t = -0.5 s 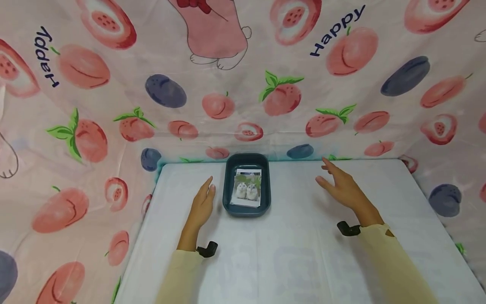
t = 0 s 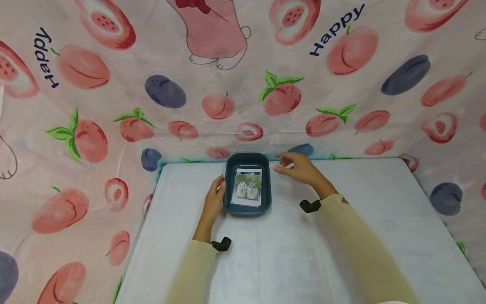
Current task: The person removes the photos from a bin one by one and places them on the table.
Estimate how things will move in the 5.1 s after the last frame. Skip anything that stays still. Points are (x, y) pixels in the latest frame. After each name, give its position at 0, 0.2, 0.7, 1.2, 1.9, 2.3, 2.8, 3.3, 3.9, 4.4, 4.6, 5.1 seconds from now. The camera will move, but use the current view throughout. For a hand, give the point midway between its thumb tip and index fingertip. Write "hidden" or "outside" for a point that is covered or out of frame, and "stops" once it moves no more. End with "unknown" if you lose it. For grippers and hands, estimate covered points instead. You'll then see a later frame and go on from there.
photo of two hamsters: (247, 189) (247, 189) (247, 189) (247, 189) (246, 192) (244, 194) (243, 192) (244, 185) (259, 177) (279, 176) (286, 176) (289, 178)
right hand: (275, 163) (263, 163) (244, 166) (239, 171) (242, 177) (244, 179) (243, 178) (244, 170) (259, 161) (280, 161) (286, 161) (288, 164)

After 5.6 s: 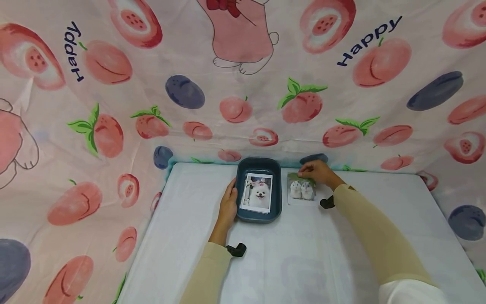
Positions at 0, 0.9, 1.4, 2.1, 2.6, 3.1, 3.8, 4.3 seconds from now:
right hand: (299, 174) (297, 176) (298, 174) (273, 166) (253, 169) (248, 173) (252, 178) (253, 181)

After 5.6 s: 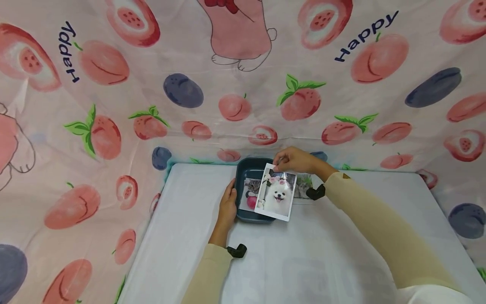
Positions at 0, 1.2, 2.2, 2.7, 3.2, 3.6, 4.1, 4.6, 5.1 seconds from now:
photo of a white dog: (276, 193) (305, 221) (306, 223) stops
right hand: (275, 170) (300, 200) (300, 199) (300, 201) (299, 202) (296, 195) (281, 181) (259, 173) (253, 177)

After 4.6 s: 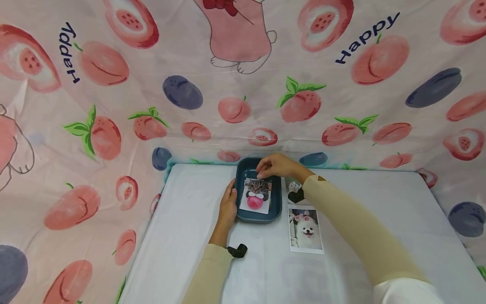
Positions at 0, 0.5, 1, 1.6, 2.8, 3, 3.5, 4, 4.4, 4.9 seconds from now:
photo of a cat with a pink ball: (256, 196) (256, 196) (256, 195) (256, 202) (255, 200) (256, 198) (279, 194) (320, 209) (335, 219) (340, 227)
right hand: (258, 174) (253, 179) (252, 179) (253, 186) (255, 187) (257, 183) (278, 178) (316, 191) (331, 201) (333, 208)

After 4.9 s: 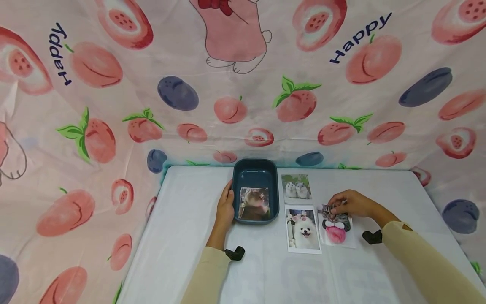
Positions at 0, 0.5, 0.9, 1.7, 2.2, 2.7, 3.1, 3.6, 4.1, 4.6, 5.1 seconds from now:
photo of a brown animal: (254, 203) (254, 203) (254, 203) (254, 203) (254, 203) (254, 203) (254, 203) (254, 204) (254, 201) (254, 201) (269, 193)
right hand: (330, 209) (328, 211) (327, 211) (325, 208) (302, 188) (265, 182) (251, 186) (249, 189) (249, 189) (251, 187) (265, 176)

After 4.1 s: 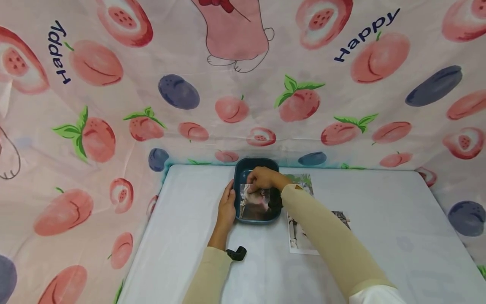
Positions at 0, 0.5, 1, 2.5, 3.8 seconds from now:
photo of a brown animal: (255, 202) (256, 201) (270, 194) (333, 189) (329, 191)
right hand: (251, 190) (252, 187) (267, 176) (329, 173) (291, 165)

